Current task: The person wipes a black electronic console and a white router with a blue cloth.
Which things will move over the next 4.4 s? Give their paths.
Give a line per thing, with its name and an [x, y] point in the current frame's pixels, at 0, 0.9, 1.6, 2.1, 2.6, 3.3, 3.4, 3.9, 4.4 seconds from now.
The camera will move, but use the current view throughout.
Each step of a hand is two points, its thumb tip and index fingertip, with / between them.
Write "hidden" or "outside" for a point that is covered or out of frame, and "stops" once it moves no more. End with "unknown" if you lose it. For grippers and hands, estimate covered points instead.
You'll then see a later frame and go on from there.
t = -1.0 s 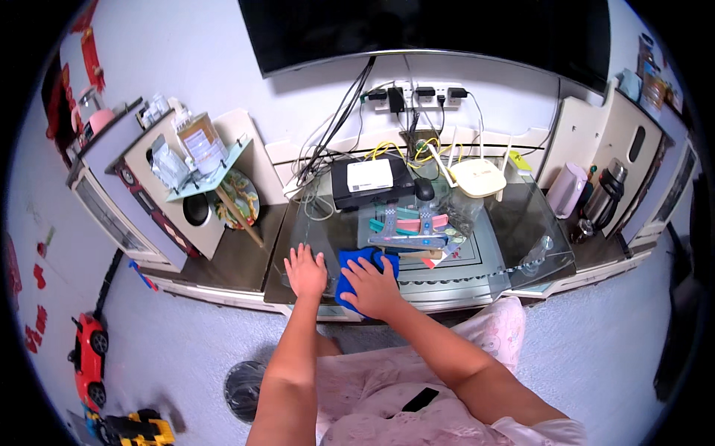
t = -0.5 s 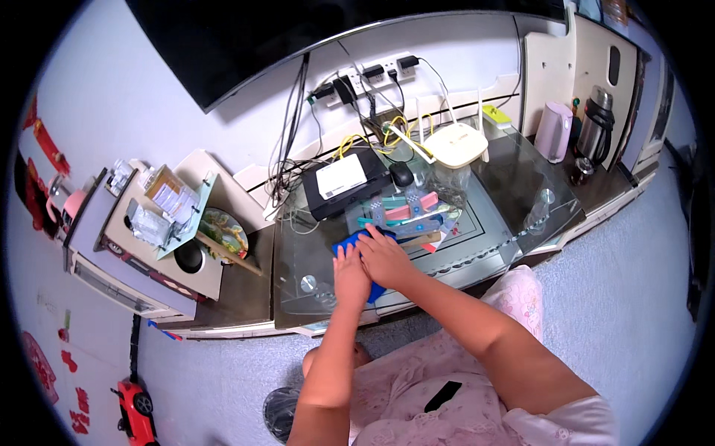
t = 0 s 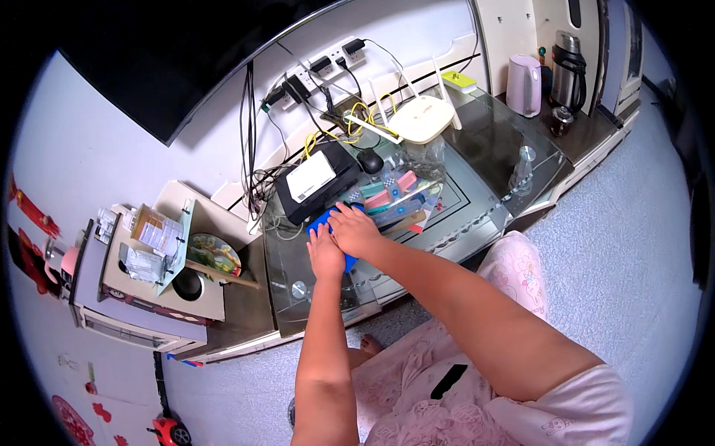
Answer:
blue cloth: [337, 235] [353, 265] [333, 237] [367, 272] [362, 254] [349, 225] [353, 229] [378, 268] [362, 245]
left hand: [333, 230]/[324, 221] [351, 261]/[342, 246] [327, 230]/[318, 222] [364, 267]/[352, 252] [357, 249]/[347, 235] [344, 217]/[337, 209] [348, 222]/[340, 214] [372, 261]/[362, 246] [361, 238]/[351, 226]
right hand: [332, 230]/[331, 215] [351, 259]/[347, 245] [327, 228]/[326, 216] [367, 265]/[362, 248] [360, 245]/[357, 231] [344, 217]/[344, 203] [348, 222]/[347, 208] [376, 261]/[372, 243] [360, 237]/[358, 221]

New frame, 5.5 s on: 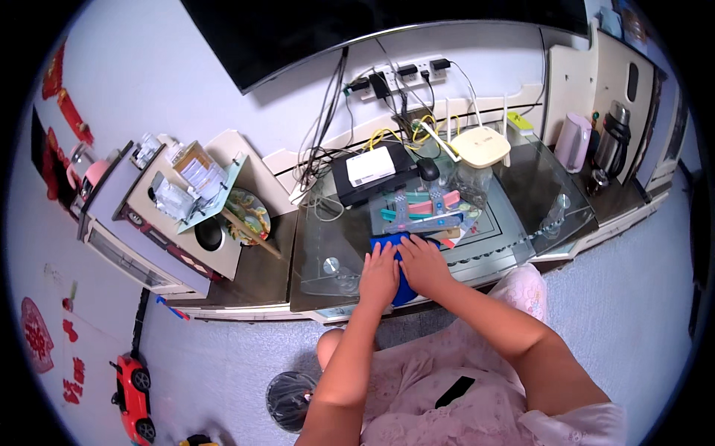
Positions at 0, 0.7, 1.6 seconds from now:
blue cloth: [398, 265] [339, 251] [338, 261]
left hand: [395, 258]/[392, 243] [350, 236]/[336, 227] [347, 249]/[340, 236]
right hand: [401, 261]/[401, 242] [404, 223]/[408, 221] [403, 212]/[404, 214]

